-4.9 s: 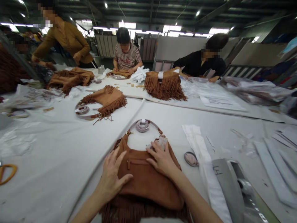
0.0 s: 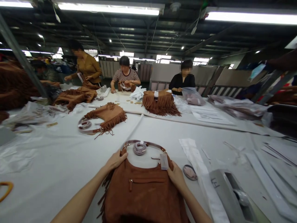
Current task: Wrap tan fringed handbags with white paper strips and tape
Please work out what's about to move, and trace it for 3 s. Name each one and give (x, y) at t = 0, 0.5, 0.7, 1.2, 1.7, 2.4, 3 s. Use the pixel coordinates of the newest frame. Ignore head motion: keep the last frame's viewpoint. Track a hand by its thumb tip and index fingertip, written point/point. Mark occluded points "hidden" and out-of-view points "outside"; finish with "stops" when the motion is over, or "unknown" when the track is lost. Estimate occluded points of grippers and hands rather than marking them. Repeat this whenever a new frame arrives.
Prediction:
tan fringed handbag: (144, 193) (145, 187) (146, 185) (148, 191) (148, 188) stops
left hand: (127, 153)/(123, 155) (128, 149)/(123, 153) (126, 149)/(120, 152) outside/(126, 216) outside outside outside
right hand: (166, 165)/(166, 163) (167, 154)/(168, 163) (172, 150)/(172, 158) outside outside outside/(154, 222) outside

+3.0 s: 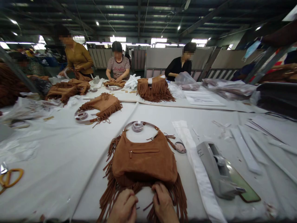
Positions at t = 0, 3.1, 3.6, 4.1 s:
left hand: (133, 203)/(139, 202) (166, 214)/(166, 197) (151, 214)/(154, 208) (133, 188)/(134, 176)

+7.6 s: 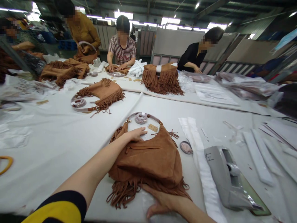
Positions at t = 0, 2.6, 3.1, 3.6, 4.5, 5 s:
white paper strip: (146, 202) (145, 134) (143, 133) (132, 200) (139, 211) (139, 211)
left hand: (142, 141)/(148, 132) (147, 129)/(145, 127) (147, 123)/(146, 123) (141, 123)/(140, 118) (128, 194)/(129, 184) (119, 188)/(126, 184)

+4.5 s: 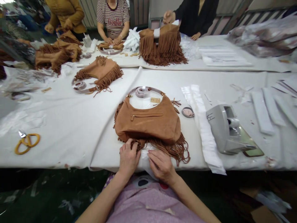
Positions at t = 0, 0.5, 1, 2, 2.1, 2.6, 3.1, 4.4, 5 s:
tan fringed handbag: (148, 124) (147, 123) (146, 123) (148, 122) (148, 122) (150, 126) (151, 126) (153, 121) (151, 118)
left hand: (138, 149)/(138, 142) (129, 144)/(135, 141) (116, 149)/(125, 146) (138, 135)/(134, 124) (138, 136)/(134, 126) (137, 146)/(133, 134) (120, 123)/(122, 123) (118, 116)/(118, 117) (129, 112)/(127, 118)
right hand: (153, 158)/(148, 153) (169, 146)/(167, 143) (177, 147)/(173, 144) (159, 133)/(161, 132) (159, 131)/(162, 132) (167, 128)/(167, 134) (184, 126)/(183, 126) (128, 116)/(131, 118) (125, 110)/(129, 116)

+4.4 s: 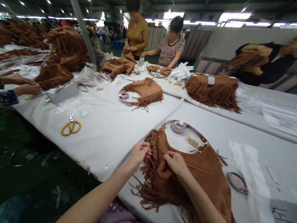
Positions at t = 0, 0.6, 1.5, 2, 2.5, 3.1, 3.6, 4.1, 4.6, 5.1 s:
tan fringed handbag: (190, 177) (189, 171) (185, 176) (185, 178) (183, 173) (181, 170) stops
left hand: (153, 149)/(152, 149) (167, 153)/(160, 155) (151, 153)/(148, 152) (157, 152)/(154, 158) (157, 146)/(153, 146) (154, 146)/(149, 145) (151, 145)/(149, 152) (153, 140)/(153, 146) (152, 148)/(150, 149) (155, 146)/(150, 147)
right hand: (164, 155)/(167, 160) (165, 150)/(165, 157) (181, 164)/(187, 171) (238, 195)/(234, 207) (221, 184)/(225, 190) (229, 191)/(226, 200) (227, 185)/(226, 194) (219, 183)/(223, 192) (219, 186)/(224, 196) (221, 185)/(225, 194)

